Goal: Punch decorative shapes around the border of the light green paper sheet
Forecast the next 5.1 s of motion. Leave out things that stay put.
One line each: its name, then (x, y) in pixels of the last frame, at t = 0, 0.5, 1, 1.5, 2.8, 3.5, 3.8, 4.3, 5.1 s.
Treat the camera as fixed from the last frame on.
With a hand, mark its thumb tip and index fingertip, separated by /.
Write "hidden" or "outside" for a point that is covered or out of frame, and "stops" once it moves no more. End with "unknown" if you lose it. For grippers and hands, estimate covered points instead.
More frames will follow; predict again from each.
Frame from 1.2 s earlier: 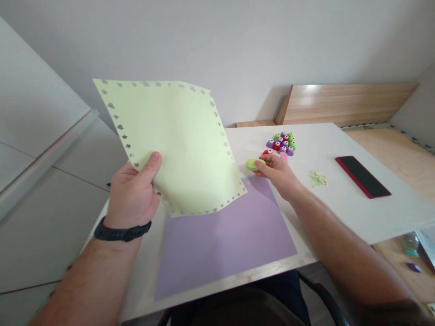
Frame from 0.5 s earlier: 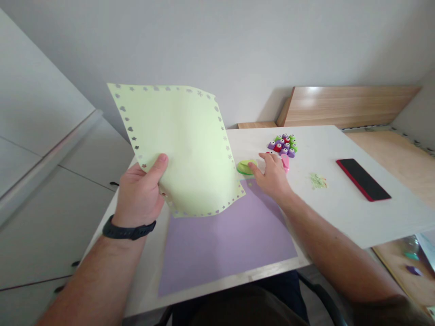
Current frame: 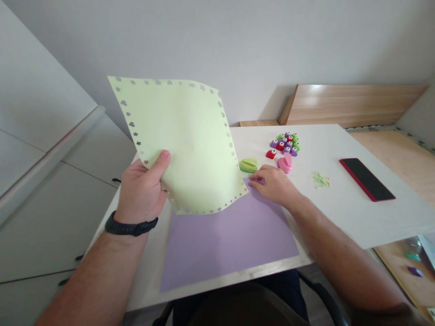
light green paper sheet: (185, 143) (185, 144) (194, 152) (199, 156) stops
light pink craft punch: (285, 163) (285, 163) (285, 163) (285, 163) (285, 163) (280, 164) (277, 158) (274, 158) (269, 153)
left hand: (171, 153)/(168, 141) (172, 153)/(169, 141) (178, 156)/(179, 147) (182, 159)/(184, 148) (184, 160)/(188, 151) stops
right hand: (251, 182)/(251, 181) (256, 180)/(253, 182) (300, 160)/(298, 161) (307, 159)/(305, 156) (302, 159)/(299, 167) (282, 158)/(290, 161) (275, 158)/(282, 158) (275, 159)/(283, 160) (270, 154)/(274, 153)

